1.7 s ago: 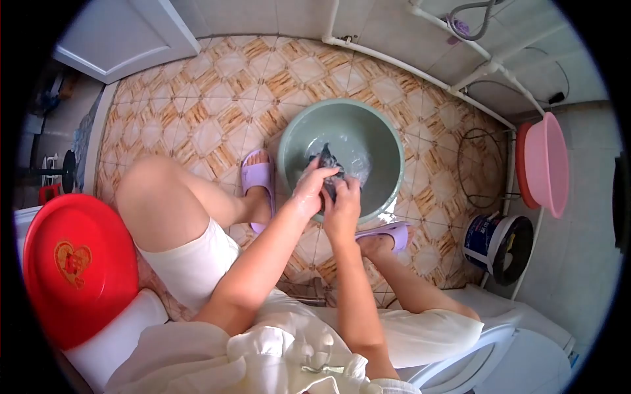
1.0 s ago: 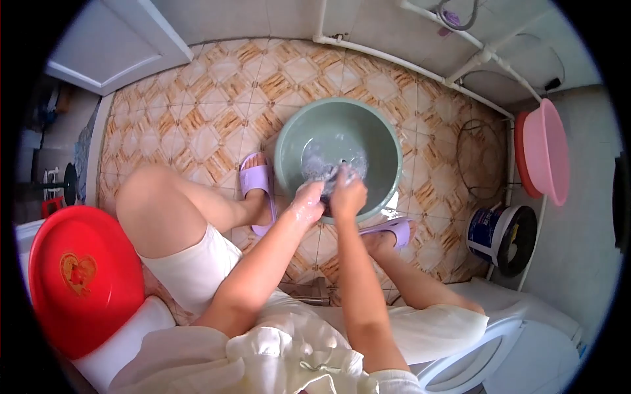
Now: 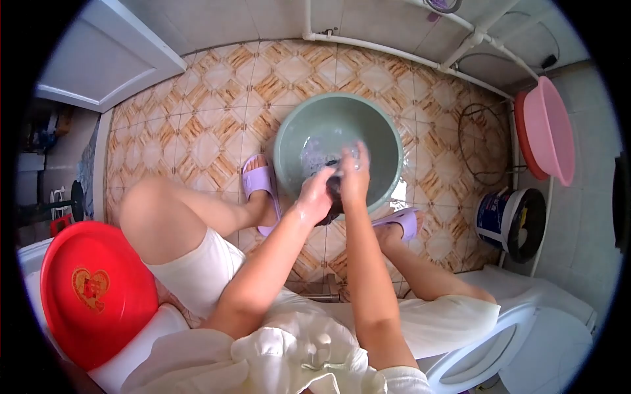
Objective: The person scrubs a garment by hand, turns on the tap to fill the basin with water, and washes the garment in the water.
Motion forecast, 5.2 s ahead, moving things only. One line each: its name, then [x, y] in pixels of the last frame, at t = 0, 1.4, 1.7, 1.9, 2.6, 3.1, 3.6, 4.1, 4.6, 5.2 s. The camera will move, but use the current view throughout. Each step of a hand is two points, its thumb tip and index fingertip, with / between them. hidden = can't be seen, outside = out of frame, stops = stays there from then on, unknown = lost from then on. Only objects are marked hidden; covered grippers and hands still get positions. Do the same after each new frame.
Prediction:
black garment with pink print: [334, 187] [335, 180] [335, 178] [346, 169] [323, 167] [328, 167] [332, 169] [344, 165] [340, 169] [347, 177]
left hand: [330, 164]/[339, 162] [337, 178]/[350, 177] [337, 175]/[346, 171] [340, 153]/[354, 148] [329, 175]/[346, 183] [335, 180]/[344, 180] [323, 165]/[338, 170] [315, 179]/[326, 174] [325, 167]/[342, 172] [327, 158]/[331, 155]
right hand: [346, 149]/[357, 141] [361, 162]/[365, 170] [364, 162]/[367, 167] [375, 165]/[374, 165] [314, 193]/[324, 187] [331, 178]/[336, 185] [323, 184]/[327, 188] [314, 178]/[323, 172] [329, 170]/[330, 180] [383, 167]/[372, 165]

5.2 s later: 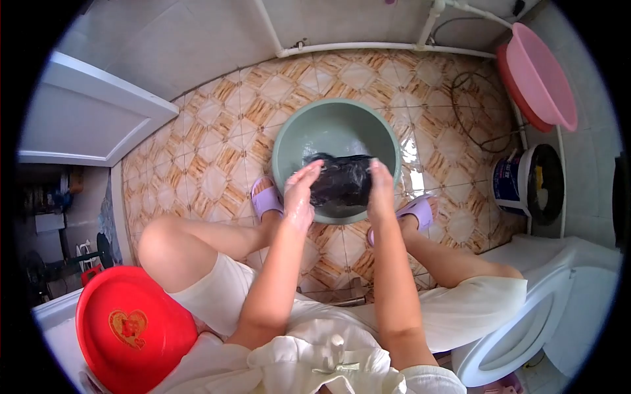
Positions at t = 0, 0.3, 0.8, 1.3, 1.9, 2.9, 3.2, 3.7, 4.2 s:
black garment with pink print: [340, 180] [339, 183] [341, 182] [325, 174] [340, 172] [330, 192] [330, 192] [330, 186] [331, 185]
left hand: [316, 167]/[320, 162] [311, 184]/[329, 184] [326, 171]/[324, 164] [315, 159]/[312, 138] [311, 163]/[293, 138] [321, 172]/[334, 174] [328, 179]/[338, 180] [323, 176]/[339, 179] [326, 177]/[332, 179]
right hand: [373, 162]/[364, 162] [306, 196]/[315, 192] [366, 172]/[356, 173] [343, 190]/[357, 165] [371, 159]/[362, 156] [338, 167]/[345, 164] [342, 166]/[346, 170] [342, 158]/[337, 172] [352, 164]/[356, 171]

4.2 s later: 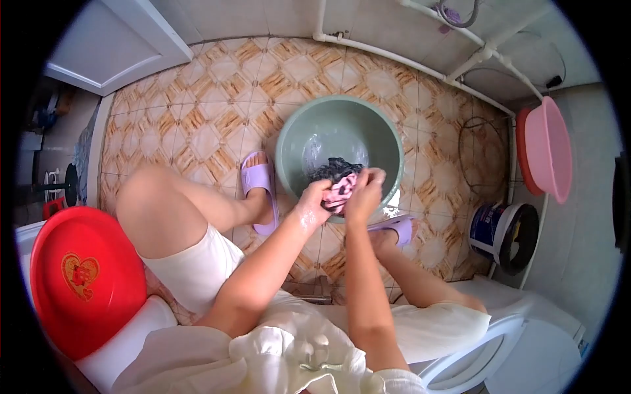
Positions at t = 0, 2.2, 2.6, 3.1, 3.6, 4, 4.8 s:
black garment with pink print: [338, 183] [329, 177] [335, 160] [328, 181] [321, 172] [325, 173] [328, 174]
left hand: [336, 174]/[343, 178] [321, 171]/[332, 177] [346, 190]/[353, 184] [333, 172]/[344, 179] [321, 163]/[338, 166] [320, 162]/[341, 167] [330, 167]/[346, 162]
right hand: [363, 169]/[364, 176] [313, 183]/[326, 183] [362, 159]/[358, 149] [338, 176]/[346, 169] [315, 186]/[325, 179] [323, 181]/[333, 175] [336, 176]/[345, 179]

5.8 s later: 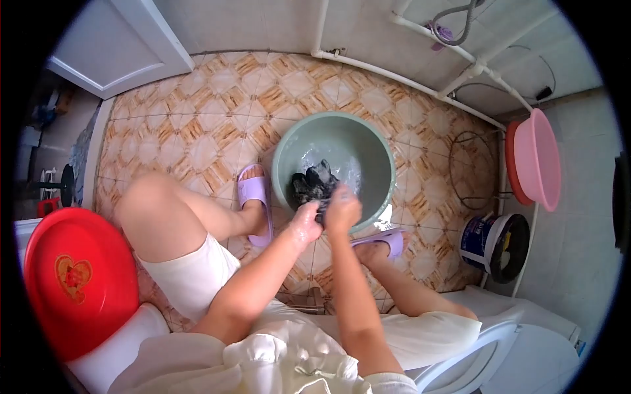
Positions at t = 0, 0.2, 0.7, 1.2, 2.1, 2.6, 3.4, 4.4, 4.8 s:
black garment with pink print: [315, 187] [323, 189] [326, 190] [329, 195] [331, 184] [334, 185] [340, 203] [330, 196] [325, 194]
left hand: [323, 199]/[332, 198] [327, 189]/[337, 189] [333, 204]/[339, 195] [326, 196]/[330, 193] [322, 188]/[332, 189] [327, 193]/[337, 191] [307, 194]/[320, 193] [324, 183]/[335, 181] [322, 178]/[336, 180]
right hand: [340, 186]/[338, 194] [347, 192]/[346, 196] [341, 192]/[346, 189] [346, 186]/[349, 191] [330, 192]/[340, 184] [318, 193]/[324, 195] [314, 189]/[314, 199] [346, 177]/[348, 183] [331, 177]/[337, 180]

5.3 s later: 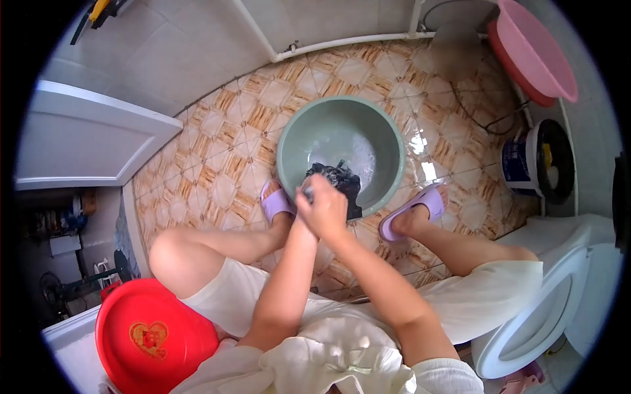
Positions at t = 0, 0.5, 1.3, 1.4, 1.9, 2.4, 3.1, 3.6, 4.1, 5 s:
left hand: [313, 178]/[326, 177] [316, 178]/[330, 176] [324, 179]/[337, 176] [325, 170]/[341, 166] [317, 184]/[328, 176] [325, 181]/[335, 173] [307, 183]/[329, 177] [331, 184]/[343, 176] [332, 180]/[347, 173] [310, 164]/[328, 159]
right hand: [300, 190]/[311, 188] [319, 179]/[323, 179] [335, 172]/[342, 170] [361, 154]/[365, 160] [306, 194]/[311, 195] [343, 158]/[349, 164] [301, 195]/[310, 195] [348, 168]/[353, 172] [336, 167]/[342, 162] [356, 177]/[363, 166]

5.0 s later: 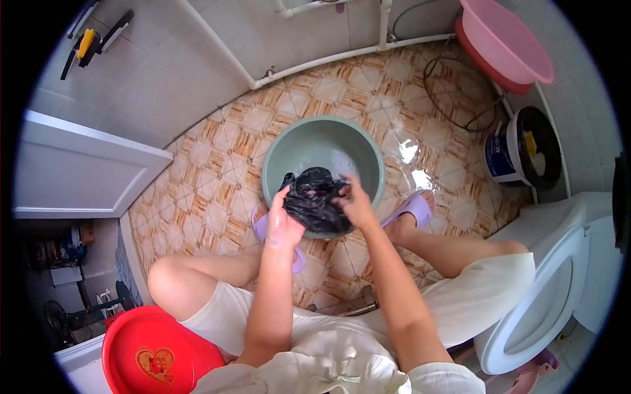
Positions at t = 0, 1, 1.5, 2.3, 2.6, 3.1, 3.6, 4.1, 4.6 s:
black garment with pink print: [315, 200] [307, 204] [294, 216] [322, 208] [307, 197] [319, 209] [304, 213] [329, 183] [324, 176]
green plastic basin: [323, 177] [323, 177] [323, 177] [323, 177] [323, 177] [323, 177] [323, 177] [323, 177] [320, 164]
left hand: [288, 186]/[305, 180] [290, 199]/[300, 200] [287, 184]/[304, 185] [305, 193]/[316, 194] [289, 187]/[303, 181] [298, 195]/[312, 189] [297, 193]/[308, 194] [310, 176]/[310, 174] [290, 205]/[279, 205]
right hand: [337, 193]/[343, 182] [284, 222]/[289, 208] [297, 205]/[307, 188] [324, 177]/[334, 189] [305, 189]/[308, 191] [353, 172]/[347, 173] [296, 192]/[304, 196] [356, 185]/[361, 171] [363, 191]/[365, 192]

